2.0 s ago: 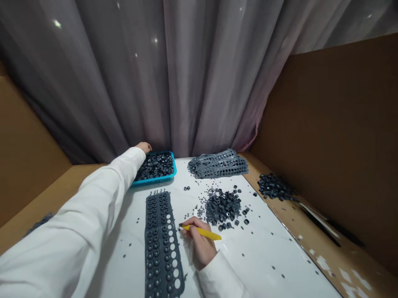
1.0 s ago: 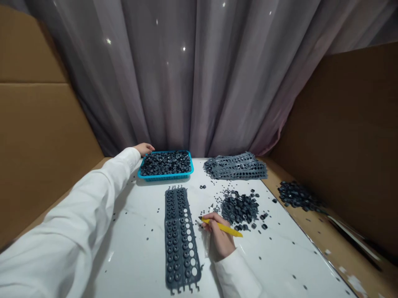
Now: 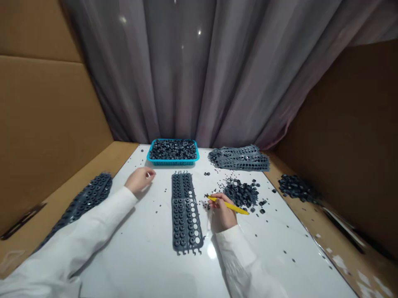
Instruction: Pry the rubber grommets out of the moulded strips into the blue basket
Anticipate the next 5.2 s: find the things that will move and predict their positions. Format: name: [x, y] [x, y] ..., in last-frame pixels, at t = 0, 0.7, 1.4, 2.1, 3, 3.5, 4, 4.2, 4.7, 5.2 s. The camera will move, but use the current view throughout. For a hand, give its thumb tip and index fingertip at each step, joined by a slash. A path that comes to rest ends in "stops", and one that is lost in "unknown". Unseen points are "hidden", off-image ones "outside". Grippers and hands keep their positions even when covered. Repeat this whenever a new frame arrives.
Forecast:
yellow craft knife: [229, 206] [227, 206] [225, 203] [213, 189] [207, 185] [209, 187] [210, 188] [212, 188] [210, 188] [206, 188]
dark moulded rubber grommet strip: [185, 210] [185, 210] [185, 210] [182, 217] [184, 219] stops
left hand: [154, 177]/[155, 176] [152, 142]/[152, 142] [172, 183]/[173, 181] [187, 247]/[186, 246] [191, 195]/[191, 194] [191, 192]/[191, 194] [191, 192]/[191, 194] [190, 194]/[192, 193] [190, 195]/[192, 193] [190, 193]/[189, 195]
right hand: [216, 198]/[212, 198] [214, 194]/[211, 198] [212, 195]/[210, 196] [203, 191]/[204, 191] [197, 189]/[199, 193] [198, 189]/[200, 193] [199, 189]/[200, 193] [200, 189]/[201, 193] [198, 190]/[200, 194] [196, 189]/[199, 194]

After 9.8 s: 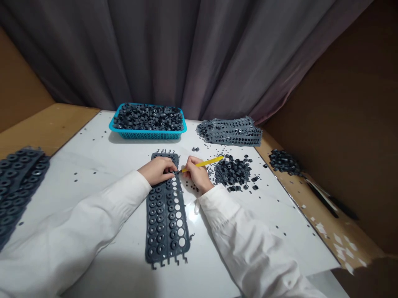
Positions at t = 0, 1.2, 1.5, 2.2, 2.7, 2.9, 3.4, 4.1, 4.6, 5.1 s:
yellow craft knife: [203, 164] [197, 164] [204, 163] [199, 167] [198, 166] [197, 166] [197, 166] [206, 167] [190, 177] [193, 176]
left hand: [174, 175]/[176, 172] [175, 171]/[175, 172] [174, 174]/[178, 169] [175, 170]/[178, 169] [176, 172]/[174, 173] [175, 171]/[173, 174] [176, 166]/[175, 169] [174, 166]/[176, 165] [170, 173]/[171, 171] [170, 174]/[170, 173]
right hand: [187, 167]/[189, 170] [183, 168]/[185, 174] [187, 166]/[190, 170] [182, 169]/[185, 173] [182, 168]/[186, 174] [182, 168]/[186, 174] [182, 167]/[185, 174] [189, 158]/[188, 159] [178, 170]/[184, 168] [180, 169]/[189, 166]

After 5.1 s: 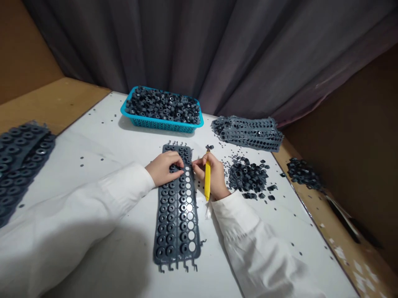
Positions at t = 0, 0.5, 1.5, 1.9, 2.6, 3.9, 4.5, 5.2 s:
yellow craft knife: [208, 176] [204, 176] [202, 178] [202, 180] [212, 176] [217, 167] [216, 157] [214, 157]
left hand: [182, 171]/[182, 169] [182, 171]/[182, 169] [183, 171]/[187, 166] [183, 171]/[188, 167] [184, 170]/[189, 166] [186, 168]/[188, 163] [183, 154]/[187, 154] [187, 164]/[186, 164]
right hand: [194, 166]/[204, 165] [196, 170]/[202, 165] [195, 172]/[199, 170] [196, 174]/[200, 169] [195, 173]/[205, 165] [193, 164]/[203, 162] [202, 157]/[195, 161] [202, 158]/[198, 166]

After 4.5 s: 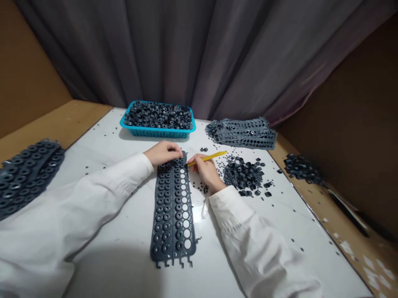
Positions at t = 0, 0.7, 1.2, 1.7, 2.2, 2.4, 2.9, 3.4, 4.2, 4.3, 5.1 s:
dark moulded rubber grommet strip: [173, 204] [171, 203] [172, 203] [171, 203] [171, 201] [171, 201] [171, 202] [171, 203] [175, 201] [175, 204] [171, 214]
left hand: [176, 157]/[180, 157] [183, 167]/[182, 167] [183, 167]/[183, 166] [183, 166]/[180, 168] [184, 163]/[182, 165] [184, 165]/[183, 167] [182, 167]/[183, 166] [182, 165]/[180, 167] [181, 250]/[179, 256] [182, 252]/[177, 259] [183, 174]/[183, 171]
right hand: [195, 159]/[189, 163] [195, 160]/[191, 167] [196, 160]/[191, 165] [195, 159]/[192, 168] [194, 160]/[191, 168] [196, 160]/[192, 166] [194, 161]/[190, 167] [194, 160]/[191, 169] [193, 160]/[189, 167] [193, 161]/[189, 168] [196, 167]/[191, 173]

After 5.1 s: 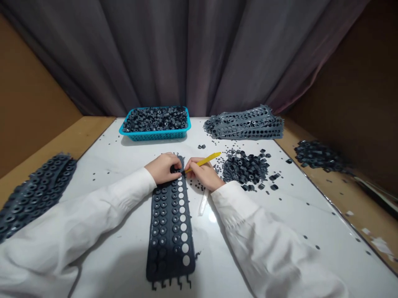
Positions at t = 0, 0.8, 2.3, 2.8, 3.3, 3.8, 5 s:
yellow craft knife: [205, 161] [200, 158] [196, 162] [196, 161] [207, 162] stops

